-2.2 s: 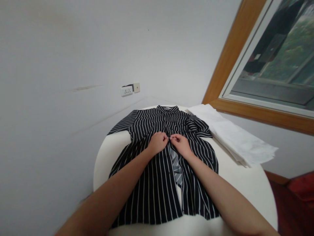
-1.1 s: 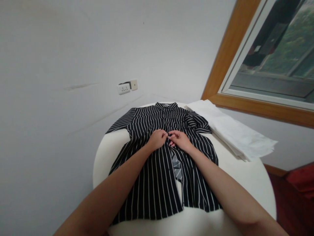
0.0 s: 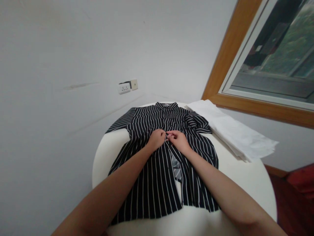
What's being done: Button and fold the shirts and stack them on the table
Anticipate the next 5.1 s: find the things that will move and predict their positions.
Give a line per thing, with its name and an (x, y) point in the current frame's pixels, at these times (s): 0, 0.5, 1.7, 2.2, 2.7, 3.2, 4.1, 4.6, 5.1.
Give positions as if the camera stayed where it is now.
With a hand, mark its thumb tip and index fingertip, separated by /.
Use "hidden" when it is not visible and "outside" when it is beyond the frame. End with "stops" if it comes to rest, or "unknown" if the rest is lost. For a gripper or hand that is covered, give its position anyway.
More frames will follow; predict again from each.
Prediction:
black and white striped shirt: (164, 151) (165, 150) (164, 145) (164, 140) (165, 140) stops
left hand: (164, 133)/(166, 138) (165, 133)/(165, 138) (164, 132)/(163, 133) (165, 126)/(164, 127) (163, 135)/(166, 136) (169, 140)/(167, 139) (166, 135)/(167, 140) stops
right hand: (169, 137)/(166, 133) (168, 132)/(169, 135) (172, 135)/(170, 137) (171, 138)/(170, 137) (170, 142)/(170, 140) (173, 133)/(172, 134) (169, 138)/(170, 136) stops

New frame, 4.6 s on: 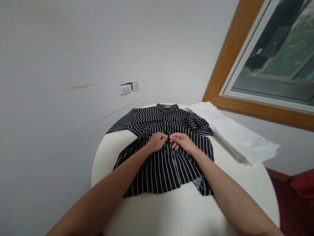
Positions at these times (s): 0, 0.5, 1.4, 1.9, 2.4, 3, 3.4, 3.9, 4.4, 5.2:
left hand: (166, 136)/(166, 142) (168, 137)/(166, 143) (166, 139)/(166, 143) (167, 138)/(168, 142) (169, 139)/(168, 141) (169, 145)/(166, 143) (170, 141)/(167, 140) (174, 140)/(170, 143) (176, 153)/(172, 151) (178, 154)/(172, 157)
right hand: (170, 138)/(169, 138) (167, 140)/(168, 140) (167, 142)/(169, 140) (169, 137)/(171, 141) (170, 134)/(172, 141) (169, 133)/(172, 139) (174, 146)/(176, 145) (181, 149)/(178, 151) (181, 150)/(181, 151) (179, 148)/(178, 149)

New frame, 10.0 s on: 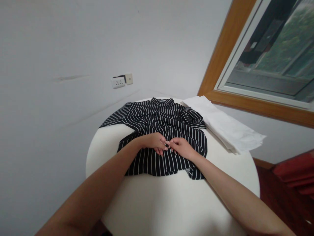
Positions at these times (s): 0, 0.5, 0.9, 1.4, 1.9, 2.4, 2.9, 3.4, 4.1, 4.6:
black and white striped shirt: (162, 131) (162, 131) (162, 131) (163, 133) (164, 140) (162, 150) (162, 157) (163, 160) (163, 166) (164, 169)
left hand: (169, 151)/(166, 151) (168, 149)/(164, 150) (170, 147)/(163, 152) (155, 127)/(152, 131) (156, 136)/(155, 128) (153, 159)/(152, 141) (150, 149)/(145, 140) (155, 145)/(152, 133) (154, 126)/(155, 120) (157, 131)/(156, 126)
right hand: (166, 142)/(170, 149) (167, 145)/(170, 149) (168, 143)/(170, 148) (182, 134)/(181, 134) (184, 152)/(179, 141) (186, 165)/(182, 148) (176, 132)/(171, 128) (173, 138)/(174, 129) (174, 124)/(174, 120) (176, 132)/(177, 126)

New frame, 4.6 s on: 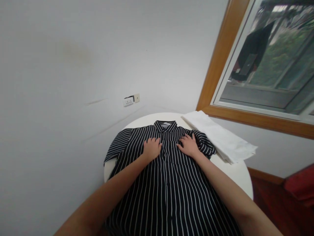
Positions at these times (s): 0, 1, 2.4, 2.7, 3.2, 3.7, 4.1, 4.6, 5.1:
left hand: (161, 143)/(160, 139) (159, 135)/(161, 133) (160, 135)/(162, 132) (160, 135)/(161, 133) (160, 135)/(161, 133) (160, 135)/(161, 133) (160, 135)/(162, 133) (165, 136)/(163, 132) (167, 139)/(163, 134)
right hand: (177, 143)/(178, 138) (169, 141)/(167, 139) (167, 152)/(167, 153) (166, 150)/(165, 151) (166, 153)/(163, 150) (164, 149)/(165, 139) (167, 143)/(168, 137) (177, 139)/(181, 134) (181, 139)/(185, 135)

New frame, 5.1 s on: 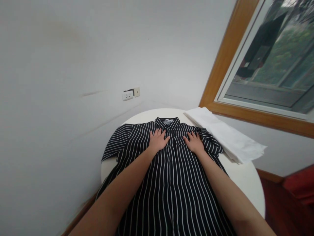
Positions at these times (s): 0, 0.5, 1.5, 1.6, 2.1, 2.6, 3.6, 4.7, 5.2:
left hand: (169, 136)/(165, 130) (170, 136)/(166, 131) (168, 134)/(167, 130) (168, 134)/(167, 130) (167, 134)/(164, 130) (160, 130)/(156, 127) unknown
right hand: (184, 137)/(188, 133) (172, 135)/(172, 131) unknown

